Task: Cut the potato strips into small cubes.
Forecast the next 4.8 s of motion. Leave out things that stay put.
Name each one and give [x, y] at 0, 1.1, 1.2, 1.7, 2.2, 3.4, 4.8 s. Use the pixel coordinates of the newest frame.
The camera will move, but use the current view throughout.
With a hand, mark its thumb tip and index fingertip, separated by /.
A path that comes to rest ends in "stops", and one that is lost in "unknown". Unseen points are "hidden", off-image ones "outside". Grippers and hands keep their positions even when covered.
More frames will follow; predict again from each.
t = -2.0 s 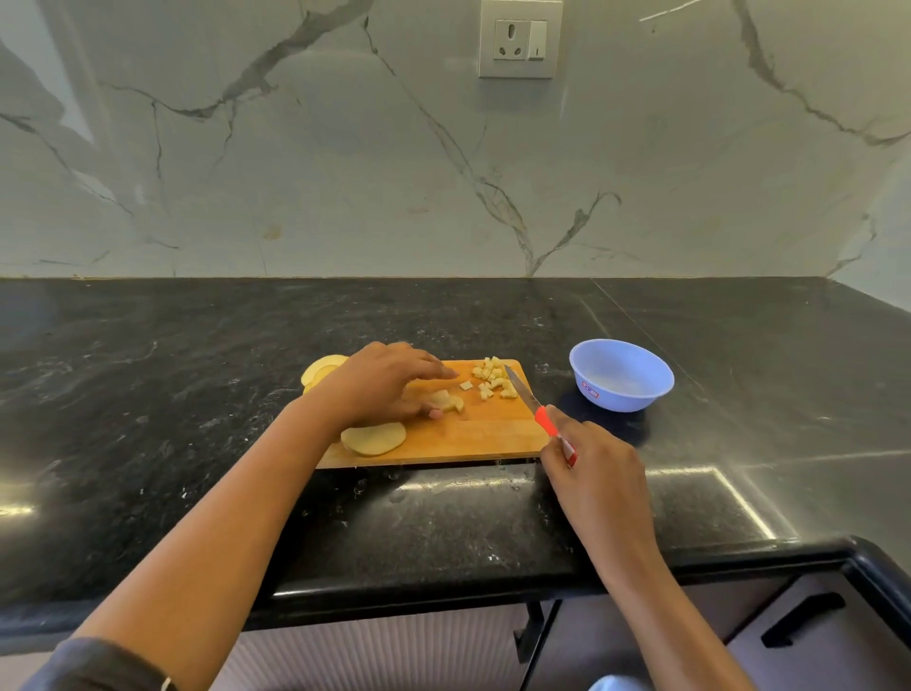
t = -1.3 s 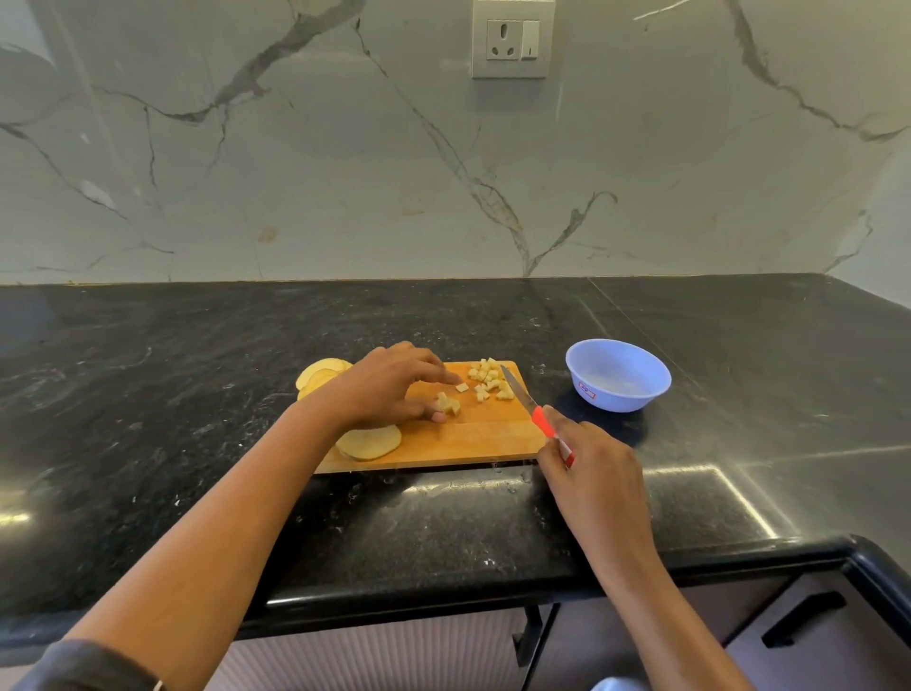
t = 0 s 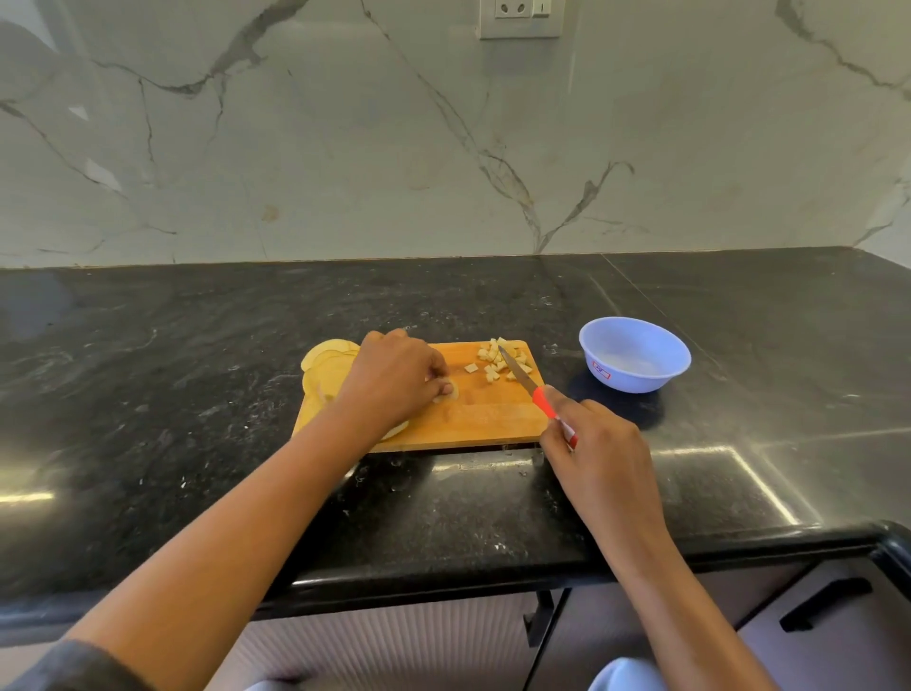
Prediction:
red-handled knife: [537, 393] [502, 403] [503, 403] [502, 402] [486, 394] [468, 395] [517, 383]
bunch of potato strips: [443, 390] [443, 389] [445, 389] [451, 375] [448, 373] [444, 377] [468, 363]
left hand: [453, 373]/[450, 358] [442, 390]/[443, 370] [444, 388]/[443, 368] [454, 373]/[448, 353] [456, 365]/[445, 348] [440, 366]/[435, 356] [465, 351]/[461, 347]
right hand: [551, 428]/[542, 388] [510, 425]/[502, 387] [509, 425]/[501, 387] [506, 423]/[499, 383] [491, 408]/[487, 365] [475, 404]/[465, 357] [527, 430]/[522, 389]

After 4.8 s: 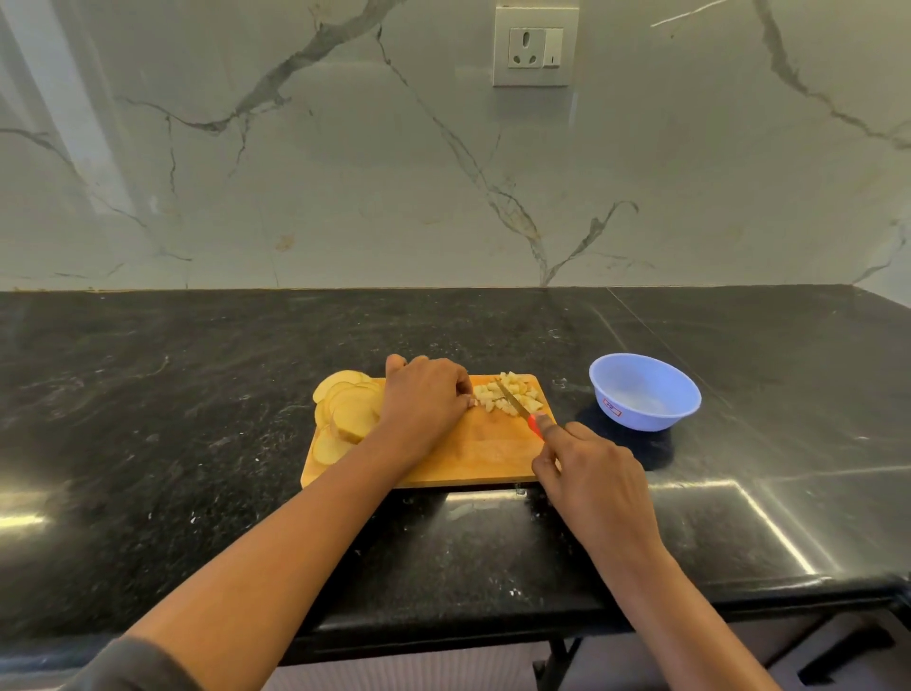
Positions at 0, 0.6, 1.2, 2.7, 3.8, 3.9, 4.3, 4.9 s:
red-handled knife: [530, 419] [544, 415] [550, 415] [570, 411] [508, 412] [509, 413] [509, 415] [522, 406]
round potato slice: hidden [406, 426] hidden hidden [401, 423] [401, 423] [401, 415] [461, 408]
left hand: [477, 385]/[472, 381] [453, 389]/[456, 367] [474, 390]/[463, 377] [474, 381]/[476, 376] [417, 425]/[419, 408] [418, 426]/[418, 406] [417, 414]/[412, 397] [474, 387]/[474, 385]
right hand: [539, 467]/[534, 425] [553, 442]/[548, 405] [559, 434]/[556, 397] [585, 420]/[581, 386] [523, 433]/[518, 390] [524, 437]/[518, 395] [525, 437]/[519, 396] [534, 427]/[532, 386]

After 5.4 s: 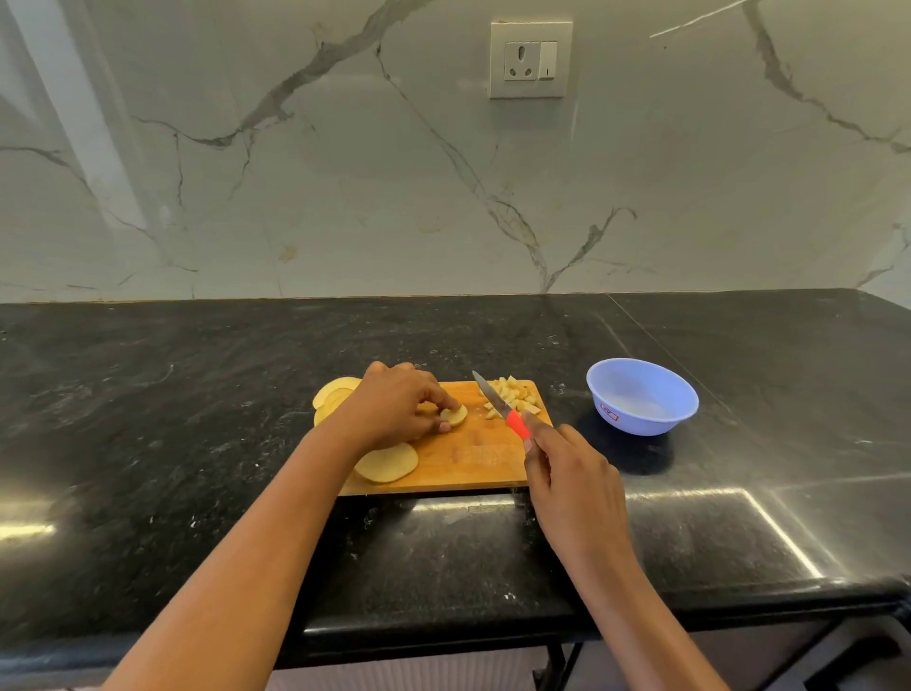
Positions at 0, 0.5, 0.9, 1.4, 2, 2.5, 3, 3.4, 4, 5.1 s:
red-handled knife: [510, 415] [494, 425] [492, 413] [493, 428] [485, 418] [486, 432] [480, 424] [474, 422] [505, 463] [537, 416]
left hand: [452, 416]/[461, 397] [466, 427]/[475, 405] [456, 423]/[468, 408] [457, 426]/[466, 412] [456, 424]/[467, 407] [457, 427]/[466, 412] [453, 427]/[466, 412] [450, 430]/[466, 411] [447, 416]/[461, 403] [449, 422]/[489, 404]
right hand: [526, 440]/[520, 399] [505, 441]/[492, 400] [503, 412]/[482, 390] [506, 431]/[491, 424] [499, 417]/[481, 391] [497, 433]/[480, 416] [489, 422]/[472, 387] [478, 418]/[463, 385] [516, 465]/[493, 427] [549, 434]/[545, 401]

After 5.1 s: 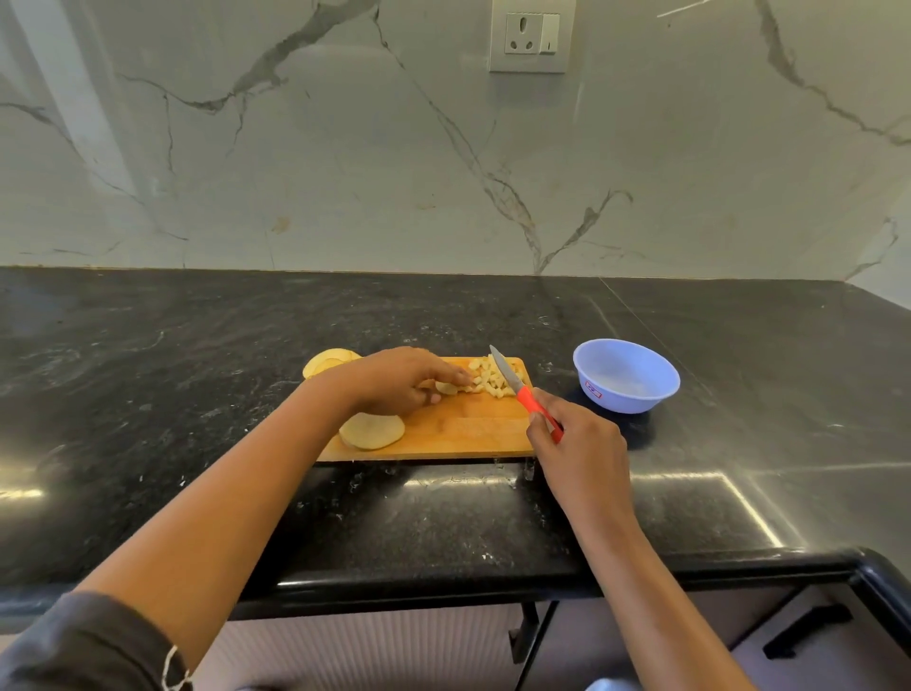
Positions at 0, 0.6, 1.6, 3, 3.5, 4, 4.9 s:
red-handled knife: [522, 390] [499, 396] [496, 398] [484, 391] [468, 385] [486, 391] [480, 406]
left hand: [436, 395]/[477, 379] [454, 385]/[453, 364] [453, 381]/[447, 359] [456, 373]/[448, 357] [455, 374]/[446, 361] [449, 372]/[440, 359] [446, 372]/[436, 357]
right hand: [533, 407]/[531, 377] [507, 415]/[504, 375] [504, 421]/[500, 388] [495, 402]/[483, 371] [470, 386]/[461, 355] [493, 401]/[481, 368] [485, 413]/[473, 378]

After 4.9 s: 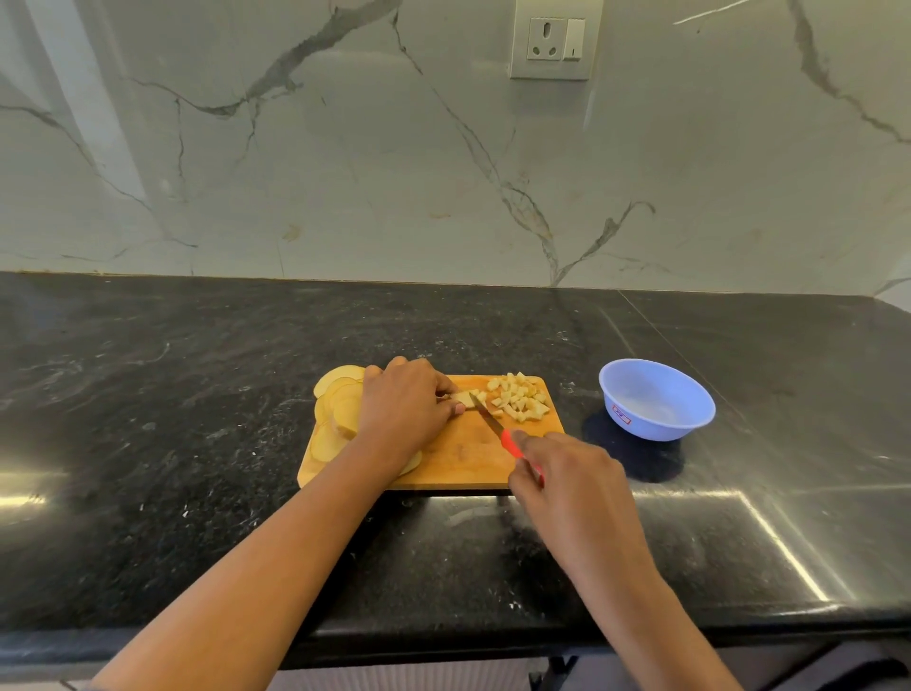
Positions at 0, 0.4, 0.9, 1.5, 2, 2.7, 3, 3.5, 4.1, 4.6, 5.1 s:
red-handled knife: [505, 435] [485, 421] [489, 438] [559, 416] [566, 416] [581, 422] [571, 423] [577, 419] [580, 422] [572, 423] [515, 408]
left hand: [464, 392]/[453, 376] [458, 389]/[450, 376] [462, 390]/[453, 381] [468, 390]/[464, 388] [505, 403]/[510, 377] [490, 383]/[485, 359] [494, 404]/[486, 398] [486, 398]/[489, 384] [493, 397]/[486, 392] [492, 405]/[482, 385] [404, 388]/[401, 381]
right hand: [510, 443]/[496, 403] [489, 424]/[480, 383] [494, 462]/[485, 417] [575, 436]/[573, 402] [581, 432]/[582, 403] [592, 438]/[586, 406] [581, 434]/[580, 403] [588, 430]/[587, 398] [589, 436]/[589, 401] [586, 443]/[579, 406] [521, 425]/[517, 388]

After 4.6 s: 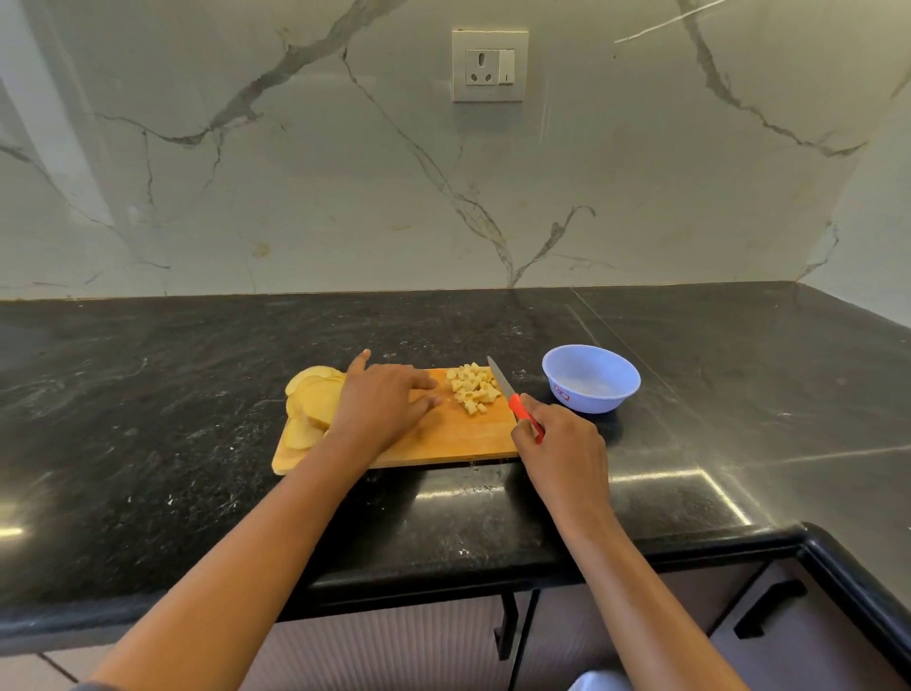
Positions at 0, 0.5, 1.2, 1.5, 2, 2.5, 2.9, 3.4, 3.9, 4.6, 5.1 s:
red-handled knife: [514, 400] [463, 391] [462, 382] [463, 380] [475, 377] [474, 382] [457, 408] [450, 414] [445, 413] [455, 440] [463, 416]
small round potato slice: hidden [375, 413] [375, 413] [375, 413] [375, 413] [414, 403] [411, 406] [413, 405] [413, 403] [425, 405] hidden
left hand: [444, 390]/[438, 375] [365, 381]/[363, 375] [361, 372]/[358, 373] [373, 384]/[357, 381] [392, 368]/[399, 359] [404, 404]/[429, 392] [401, 417]/[420, 408] [412, 418]/[427, 405] [406, 414]/[429, 399] [414, 408]/[429, 399] [418, 389]/[416, 384]
right hand: [525, 416]/[520, 385] [468, 404]/[464, 374] [470, 397]/[471, 368] [470, 397]/[473, 366] [477, 398]/[484, 368] [485, 406]/[482, 375] [469, 434]/[461, 403] [461, 439]/[452, 409] [451, 426]/[437, 390] [459, 454]/[448, 409] [463, 432]/[456, 390]

